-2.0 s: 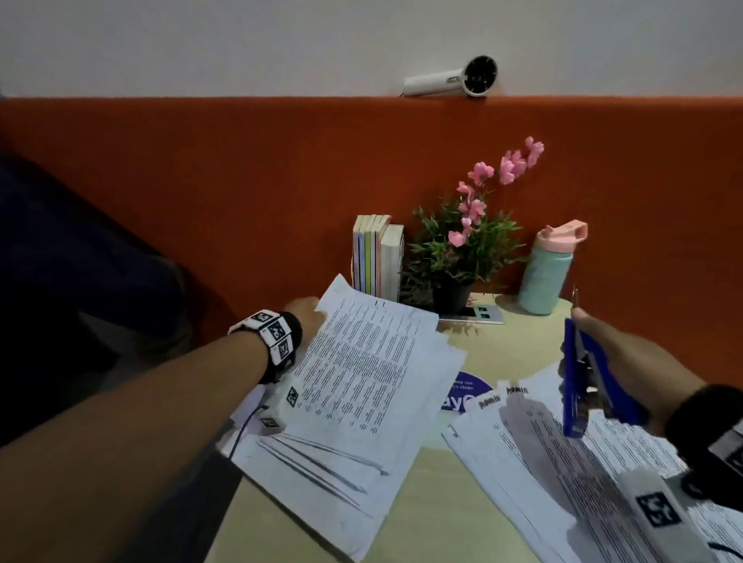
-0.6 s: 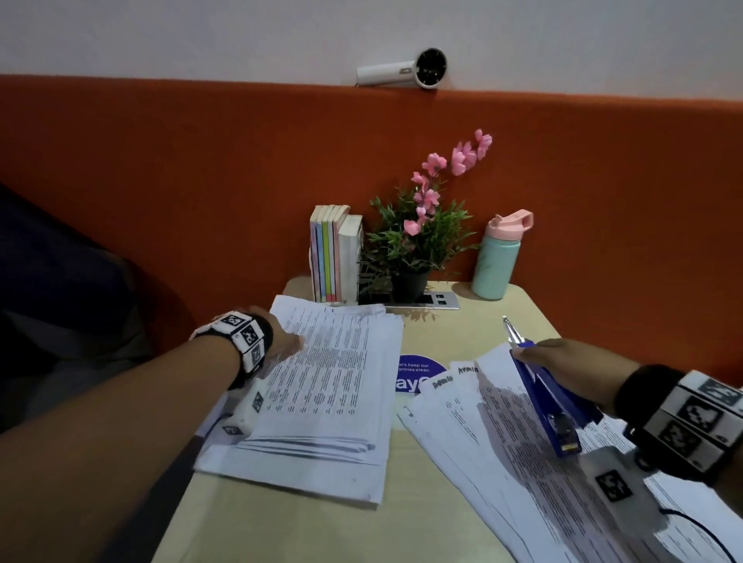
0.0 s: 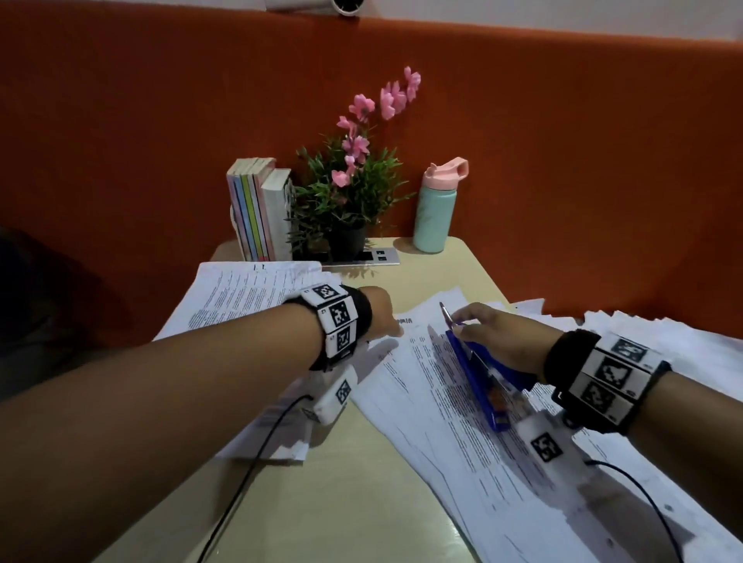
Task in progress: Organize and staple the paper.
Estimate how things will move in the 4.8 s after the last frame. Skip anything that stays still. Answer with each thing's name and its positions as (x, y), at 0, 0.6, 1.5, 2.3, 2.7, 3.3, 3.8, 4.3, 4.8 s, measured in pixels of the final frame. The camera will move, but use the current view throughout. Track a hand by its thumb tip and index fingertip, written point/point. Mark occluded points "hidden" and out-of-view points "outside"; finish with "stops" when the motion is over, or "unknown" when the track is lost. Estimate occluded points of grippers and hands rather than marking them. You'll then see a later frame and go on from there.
blue stapler: (482, 377) (485, 389) (470, 375) (476, 384) (488, 386) (507, 390) (511, 408) (514, 438) (476, 421)
printed paper set marked Admin: (476, 430) (476, 430) (476, 430) (476, 430) (476, 430) (471, 431) (446, 419) (437, 431) (414, 425)
left hand: (402, 328)/(381, 330) (371, 344)/(369, 312) (382, 348)/(399, 325) (381, 351)/(396, 329) (379, 352)/(386, 338) (391, 356)/(343, 347) (382, 308)/(380, 304) (369, 386)/(390, 334) (356, 403)/(389, 339)
right hand: (457, 324)/(452, 321) (432, 366)/(410, 346) (418, 352)/(396, 343) (406, 347)/(378, 337) (394, 343)/(369, 337) (461, 349)/(432, 326) (456, 366)/(423, 344) (437, 392)/(399, 372) (399, 380)/(364, 368)

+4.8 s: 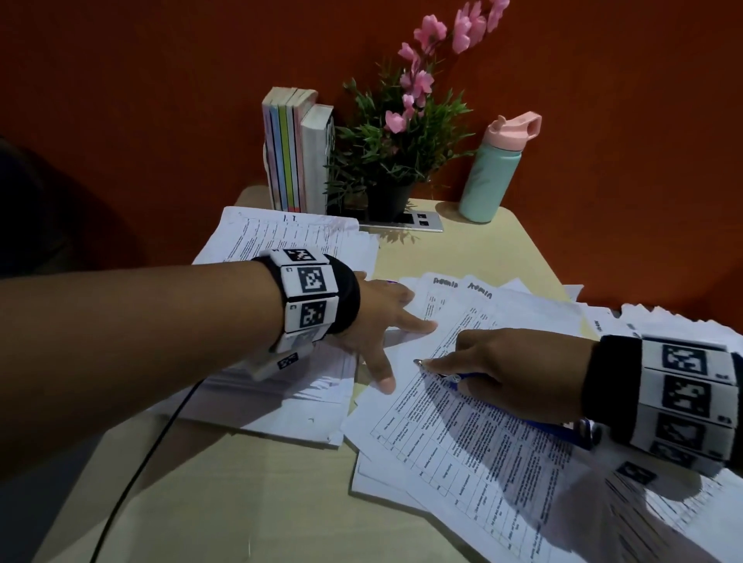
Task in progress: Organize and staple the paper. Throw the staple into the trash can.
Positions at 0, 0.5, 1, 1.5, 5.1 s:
blue stapler: (540, 426) (535, 424) (503, 389) (469, 352) hidden
left hand: (396, 385)/(434, 316) (406, 383)/(435, 317) (404, 387)/(418, 338) (407, 345)/(417, 301) unknown
right hand: (450, 367)/(409, 347) (443, 369)/(404, 344) (419, 365)/(389, 363) (445, 361)/(424, 285) unknown

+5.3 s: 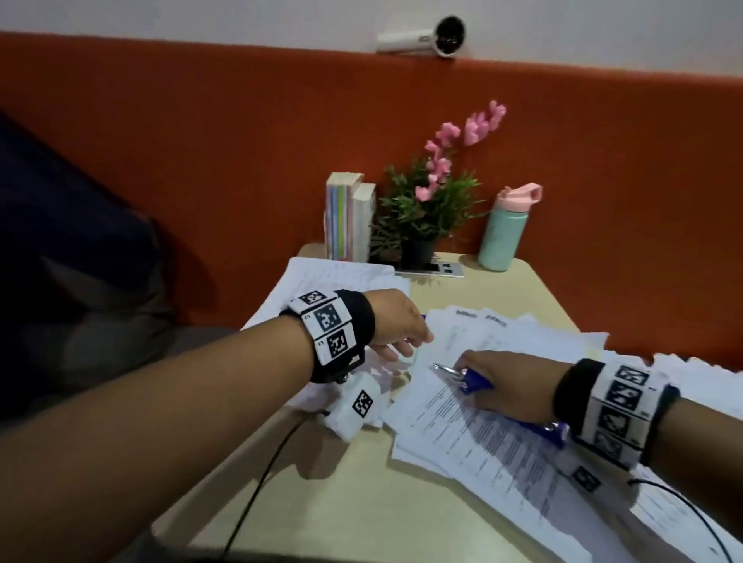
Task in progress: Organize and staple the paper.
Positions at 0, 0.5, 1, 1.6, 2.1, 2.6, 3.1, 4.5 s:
blue stapler: (493, 395) (487, 376) (486, 355) (536, 362) (535, 325) stops
printed paper set marked Admin: (493, 424) (489, 433) (485, 430) (443, 372) (388, 311) (405, 317) (433, 332) (428, 332)
left hand: (432, 334)/(424, 339) (459, 333)/(432, 332) (460, 353)/(460, 337) (393, 319)/(394, 303) (349, 268)/(348, 248) (377, 223)/(382, 243) (401, 243)/(410, 242) (400, 244)/(413, 240)
right hand: (466, 397)/(461, 378) (471, 392)/(463, 377) (475, 380)/(461, 364) (526, 352)/(520, 344) (417, 239)/(413, 209) (415, 204)/(411, 200) (412, 227)/(408, 213) (416, 230)/(413, 215)

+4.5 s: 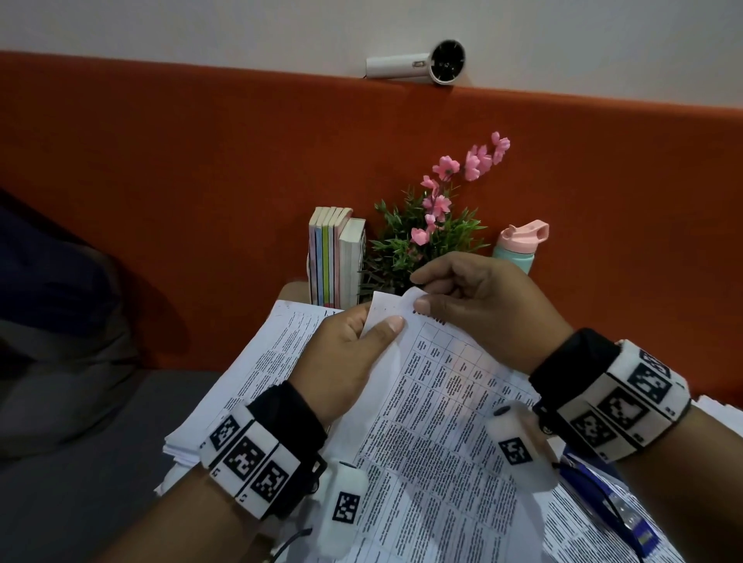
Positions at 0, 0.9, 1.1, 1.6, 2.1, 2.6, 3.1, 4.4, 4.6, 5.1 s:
blue stapler: (604, 499) (604, 499) (604, 499) (604, 499) (604, 499) (604, 499) (604, 499) (480, 278) (477, 281) (472, 275)
printed paper set marked Admin: (435, 441) (428, 441) (436, 440) (439, 441) (434, 444) (436, 453) (426, 447) (477, 531) (473, 537) (453, 516)
left hand: (398, 319)/(414, 313) (400, 316)/(413, 292) (390, 312)/(419, 316) (400, 313)/(427, 312) (407, 305)/(425, 305) (388, 335)/(387, 345) (359, 336)/(357, 355) (424, 363)/(420, 372) (422, 365)/(419, 371) (416, 370)/(407, 381)
right hand: (417, 304)/(413, 284) (419, 291)/(421, 304) (419, 296)/(423, 303) (398, 292)/(389, 282) (396, 294)/(387, 296) (399, 303)/(413, 319) (530, 328)/(542, 349) (495, 211)/(479, 241) (499, 207)/(479, 249) (499, 200)/(469, 229)

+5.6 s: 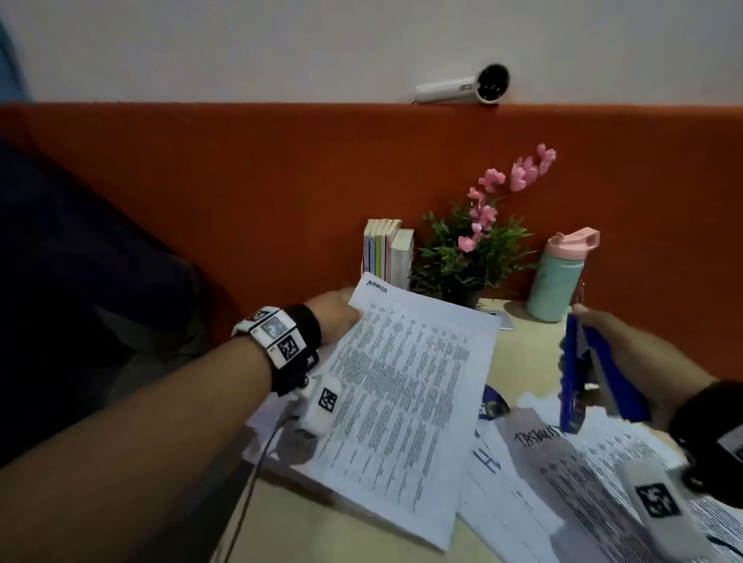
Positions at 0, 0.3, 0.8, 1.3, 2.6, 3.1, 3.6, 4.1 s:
blue stapler: (590, 371) (577, 433) (571, 432) (629, 429) (630, 501) (609, 492) (618, 503) hidden
printed paper set marked Admin: (395, 400) (365, 381) (365, 382) (375, 338) stops
left hand: (362, 309)/(365, 314) (329, 315)/(325, 323) (332, 338)/(321, 331) (508, 407)/(465, 407) (494, 429)/(515, 397) (496, 439)/(514, 402) (495, 440)/(513, 403) (494, 441)/(509, 407)
right hand: (569, 309)/(559, 350) (546, 363)/(550, 412) (534, 370)/(538, 403) (599, 369)/(591, 380) (544, 436)/(510, 422) (534, 432)/(503, 420) (522, 436)/(495, 414) (540, 439)/(500, 415)

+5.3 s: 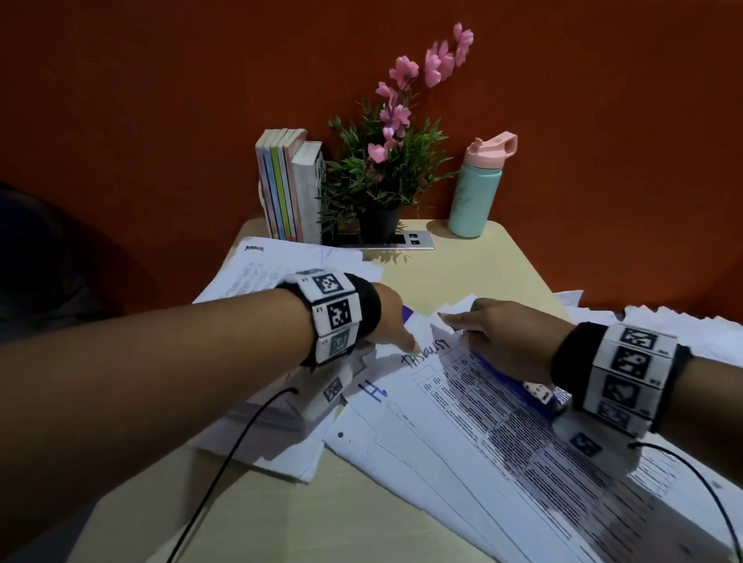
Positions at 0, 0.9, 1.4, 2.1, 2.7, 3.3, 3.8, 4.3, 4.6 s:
blue stapler: (513, 381) (546, 425) (576, 444) hidden hidden hidden hidden (459, 358) (444, 345)
printed paper set marked Tasklist: (528, 441) (504, 414) (494, 433) stops
left hand: (421, 343)/(378, 333) (455, 289)/(452, 254) (413, 410)/(444, 344) (414, 413)/(449, 345) (414, 415)/(449, 345) (412, 414)/(452, 350) (411, 416)/(439, 343) (411, 343)/(415, 350) (398, 334)/(405, 338)
right hand: (463, 324)/(436, 308) (476, 372)/(441, 351) (464, 392)/(419, 376) (456, 390)/(415, 373) (462, 394)/(419, 380) (451, 398)/(411, 381) (451, 395)/(410, 374) (427, 371)/(405, 313) (415, 354)/(397, 298)

